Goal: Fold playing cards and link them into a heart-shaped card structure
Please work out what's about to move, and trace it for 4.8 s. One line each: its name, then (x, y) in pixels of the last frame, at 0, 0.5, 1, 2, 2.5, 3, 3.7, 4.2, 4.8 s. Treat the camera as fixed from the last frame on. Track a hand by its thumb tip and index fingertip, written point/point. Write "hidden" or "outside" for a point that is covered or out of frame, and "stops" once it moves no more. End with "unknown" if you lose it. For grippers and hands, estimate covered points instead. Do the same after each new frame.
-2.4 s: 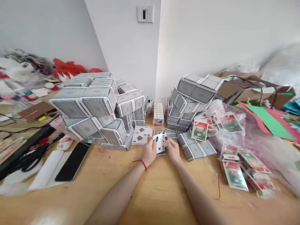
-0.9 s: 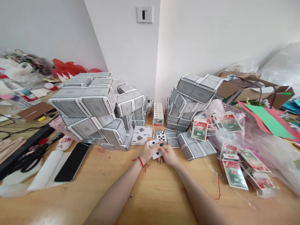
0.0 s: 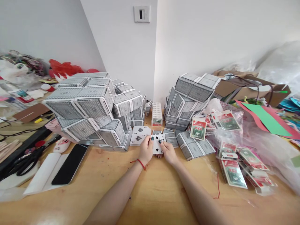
right hand: (160, 142)/(159, 150) (163, 141)/(159, 140) (162, 142)/(160, 137) (165, 141)/(165, 138) (162, 142)/(163, 140) (162, 143)/(163, 142) (161, 142)/(159, 142) (160, 143)/(161, 145) (159, 144)/(155, 147)

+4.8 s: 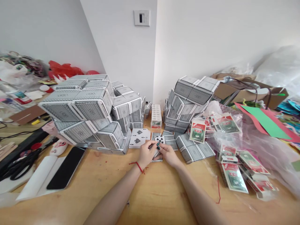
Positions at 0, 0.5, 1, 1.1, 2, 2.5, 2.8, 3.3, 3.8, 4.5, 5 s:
left hand: (157, 145)/(159, 144) (156, 144)/(157, 143) (154, 144)/(152, 145) (154, 144)/(153, 145) (152, 141)/(154, 143) (151, 143)/(154, 142) (150, 144)/(154, 145) (151, 144)/(155, 142) (151, 144)/(155, 142) (154, 145)/(157, 143) (154, 144)/(158, 144)
right hand: (158, 147)/(154, 149) (157, 148)/(155, 152) (162, 143)/(159, 141) (163, 142)/(161, 141) (159, 145)/(160, 144) (159, 144)/(160, 145) (159, 146)/(159, 145) (159, 144)/(159, 143) (159, 145)/(159, 143) (158, 147)/(159, 148) (159, 147)/(157, 148)

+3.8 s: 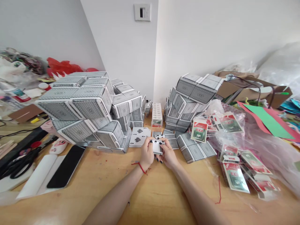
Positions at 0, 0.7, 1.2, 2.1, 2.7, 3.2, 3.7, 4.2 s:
spade playing cards with grey patterned backs: (157, 146) (157, 149) (157, 148) (156, 149) (158, 141) (157, 145) (158, 149) (165, 139)
left hand: (151, 143)/(156, 142) (155, 144)/(157, 143) (155, 143)/(158, 143) (154, 142)/(157, 143) (152, 142)/(155, 134) (152, 142)/(156, 138) (154, 145)/(161, 140) (149, 142)/(152, 137)
right hand: (160, 144)/(159, 142) (159, 146)/(159, 148) (159, 146)/(158, 147) (157, 146)/(156, 149) (160, 143)/(158, 139) (160, 146)/(159, 145) (159, 149)/(156, 141) (169, 139)/(164, 138)

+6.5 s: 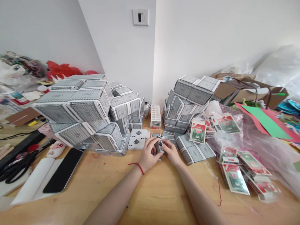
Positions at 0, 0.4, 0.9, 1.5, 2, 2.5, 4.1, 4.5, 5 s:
left hand: (160, 153)/(160, 140) (160, 153)/(159, 140) (161, 154)/(160, 141) (156, 147)/(155, 137) (158, 147)/(159, 140) (159, 150)/(160, 141) (159, 152)/(158, 138) (156, 150)/(157, 138) (153, 148)/(157, 137)
right hand: (161, 145)/(158, 141) (161, 146)/(159, 140) (161, 148)/(160, 141) (160, 148)/(162, 138) (159, 153)/(161, 140) (158, 151)/(162, 138) unknown

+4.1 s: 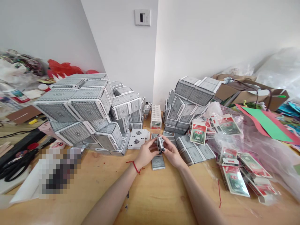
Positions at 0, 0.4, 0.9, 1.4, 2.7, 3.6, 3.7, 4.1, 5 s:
left hand: (159, 152)/(158, 138) (156, 151)/(157, 138) (153, 149)/(157, 137) stops

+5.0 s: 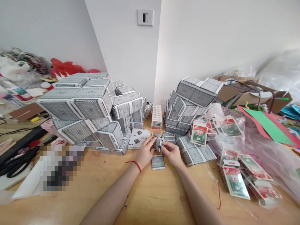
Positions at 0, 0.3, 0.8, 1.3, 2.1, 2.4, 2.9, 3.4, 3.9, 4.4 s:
left hand: (152, 148)/(157, 137) (154, 148)/(158, 138) (154, 149)/(158, 138) (152, 148)/(159, 139) (152, 147)/(155, 137) (152, 147)/(156, 137) (153, 147)/(156, 137) (157, 150)/(159, 139) (158, 151)/(160, 138) (156, 146)/(158, 146)
right hand: (162, 147)/(160, 144) (162, 145)/(160, 144) (163, 145)/(159, 145) (162, 145)/(161, 150) (161, 146)/(159, 146) (159, 148)/(160, 144) (160, 149)/(158, 144) (161, 148)/(160, 142) (164, 145)/(161, 145) (161, 147)/(161, 152)

